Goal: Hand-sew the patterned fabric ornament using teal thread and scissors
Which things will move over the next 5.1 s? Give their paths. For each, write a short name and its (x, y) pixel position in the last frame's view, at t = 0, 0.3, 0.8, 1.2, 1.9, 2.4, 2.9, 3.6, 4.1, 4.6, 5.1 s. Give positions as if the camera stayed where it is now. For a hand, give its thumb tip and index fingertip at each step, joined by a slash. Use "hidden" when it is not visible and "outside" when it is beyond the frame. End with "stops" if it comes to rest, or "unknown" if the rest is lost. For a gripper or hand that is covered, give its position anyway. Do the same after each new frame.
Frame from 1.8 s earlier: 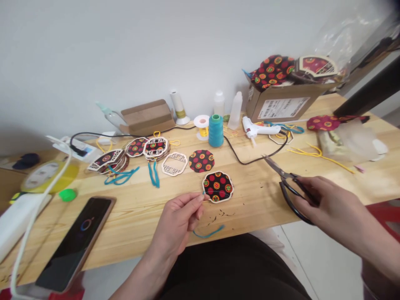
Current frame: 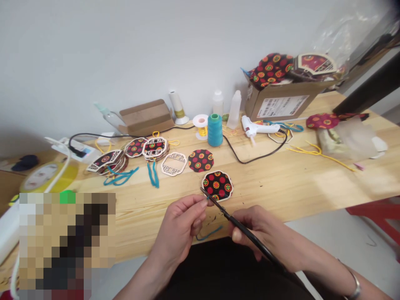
black-handled scissors: (242, 230) (242, 229) (270, 209) (306, 179) stops
teal thread strand: (198, 238) (198, 237) (194, 223) (197, 223) (203, 218) (207, 232) (207, 232) (198, 230) (198, 230) (197, 230) (200, 229)
left hand: (209, 201)/(210, 206) (205, 198)/(206, 202) (188, 184)/(203, 191) (179, 182)/(210, 189) (187, 190)/(207, 180) (215, 207)/(217, 192) (216, 207)/(221, 200) (211, 202)/(215, 208) (207, 197)/(209, 200) (207, 197)/(209, 199) (208, 196)/(211, 196)
right hand: (228, 234)/(243, 243) (226, 238)/(241, 243) (268, 219)/(275, 217) (304, 185)/(317, 194) (207, 210)/(208, 205) (214, 200)/(219, 208) (216, 200)/(219, 208) (234, 175)/(231, 180) (226, 186)/(225, 189) (226, 184)/(225, 188) (222, 196)/(219, 203)

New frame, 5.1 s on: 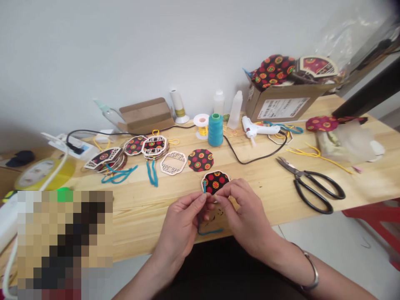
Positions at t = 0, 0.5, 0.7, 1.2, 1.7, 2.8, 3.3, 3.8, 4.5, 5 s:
teal thread strand: (199, 228) (200, 229) (200, 227) (204, 206) (207, 204) (208, 204) (209, 206) (212, 210) (228, 165) (221, 189)
left hand: (208, 196)/(211, 196) (208, 196)/(210, 195) (207, 193)/(210, 191) (206, 173)/(207, 169) (210, 177)/(212, 170) (209, 176)/(210, 172) (212, 179)/(215, 175) (219, 187)/(225, 191) (183, 172)/(176, 157) (206, 187)/(209, 195)
right hand: (221, 196)/(218, 203) (216, 198)/(215, 207) (218, 189)/(218, 197) (220, 164)/(220, 175) (212, 175)/(209, 180) (213, 186)/(202, 183) (218, 173)/(214, 170) (222, 174)/(230, 181) (262, 152)/(265, 160) (233, 167)/(236, 174)

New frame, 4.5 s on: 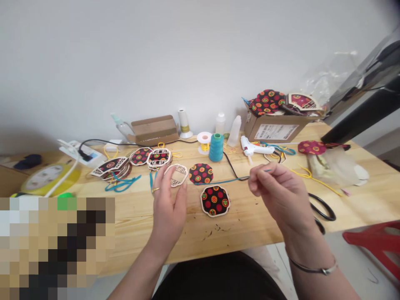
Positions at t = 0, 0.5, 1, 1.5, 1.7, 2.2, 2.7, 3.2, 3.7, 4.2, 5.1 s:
black-handled scissors: (311, 205) (311, 205) (311, 205) (311, 205) (311, 205) (311, 205) (311, 205) (311, 205) (311, 205) (298, 199) (258, 244)
teal thread strand: (228, 181) (220, 202) (219, 201) (214, 219) (212, 220) (207, 226) (203, 239) (199, 243) (197, 242) (195, 239) (194, 239)
left hand: (187, 184)/(182, 170) (207, 200)/(209, 208) (212, 206)/(222, 222) (219, 207)/(223, 215) (216, 202)/(221, 209) (213, 200)/(213, 203) (215, 203)/(214, 214) (217, 210)/(220, 219) (215, 208)/(217, 214) (212, 205)/(213, 210) (209, 204)/(210, 210)
right hand: (257, 171)/(260, 178) (232, 182)/(235, 189) (237, 180)/(238, 187) (223, 236)/(214, 245) (221, 244)/(214, 254) (212, 270)/(206, 281) (223, 234)/(217, 237) (224, 198)/(222, 206) (248, 172)/(241, 162) (299, 204)/(301, 206) (253, 266)/(248, 237)

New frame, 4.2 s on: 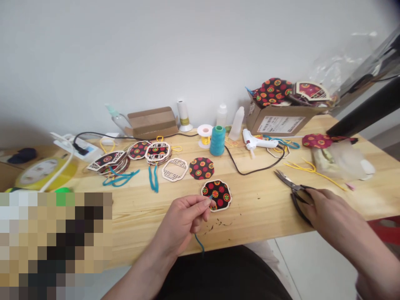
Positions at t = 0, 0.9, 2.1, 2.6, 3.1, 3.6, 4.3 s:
black-handled scissors: (301, 194) (262, 241) (246, 225) (246, 224) (262, 237) (309, 191) (307, 193)
teal thread strand: (196, 235) (195, 235) (197, 237) (197, 236) (195, 232) (198, 227) (206, 233)
left hand: (213, 201)/(215, 206) (210, 200)/(211, 205) (217, 203)/(216, 213) (217, 202)/(216, 214) (207, 194)/(208, 201) (189, 181)/(212, 195) (194, 189)/(214, 183)
right hand: (302, 199)/(303, 201) (256, 263)/(251, 233) (233, 235)/(249, 241) (237, 234)/(250, 237) (263, 249)/(272, 246) (306, 192)/(324, 209) (209, 215)/(210, 210)

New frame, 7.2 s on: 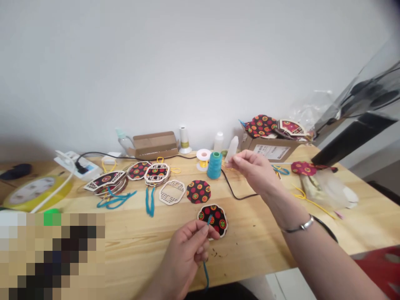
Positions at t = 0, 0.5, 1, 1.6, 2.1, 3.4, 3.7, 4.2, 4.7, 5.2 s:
teal thread strand: (205, 263) (202, 265) (202, 257) (207, 255) (205, 251) (205, 256) (204, 256) (203, 256) (201, 260) (198, 261)
left hand: (211, 225)/(215, 234) (210, 227)/(211, 236) (203, 219)/(204, 224) (208, 216)/(213, 219) (203, 216)/(201, 219) (209, 222)/(212, 224) (207, 220)/(210, 223) (206, 219)/(208, 222) (205, 221)/(209, 223) (202, 220)/(204, 220)
right hand: (232, 157)/(234, 161) (226, 66)/(233, 74) (205, 177)/(207, 186) (213, 228)/(207, 232) (214, 225)/(213, 217) (218, 219)/(213, 218) (219, 220)/(218, 226) (234, 208)/(230, 207) (211, 238)/(205, 233) (212, 244)/(205, 244)

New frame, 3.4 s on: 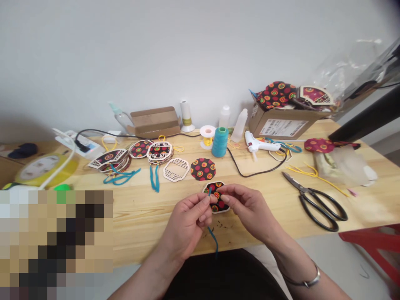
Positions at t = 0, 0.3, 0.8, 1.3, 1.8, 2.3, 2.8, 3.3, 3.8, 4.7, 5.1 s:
teal thread strand: (209, 228) (209, 228) (208, 228) (206, 231) (203, 232) (203, 234) (206, 237) (206, 237) (235, 196) (228, 205) (219, 217)
left hand: (213, 198)/(217, 200) (211, 196)/(214, 198) (210, 195)/(212, 198) (209, 197)/(214, 198) (207, 195)/(209, 196) (207, 195)/(208, 198) (215, 199)/(216, 208) (221, 206)/(224, 217) (219, 203)/(224, 204) (226, 208)/(231, 226) (225, 207)/(229, 216)
right hand: (223, 195)/(217, 194) (224, 196)/(223, 201) (240, 184)/(236, 183) (216, 212)/(210, 208) (216, 217)/(210, 217) (216, 218)/(211, 220) (220, 196)/(214, 194) (221, 199)/(224, 203) (261, 178)/(266, 189) (228, 230)/(224, 238) (226, 247)/(220, 257)

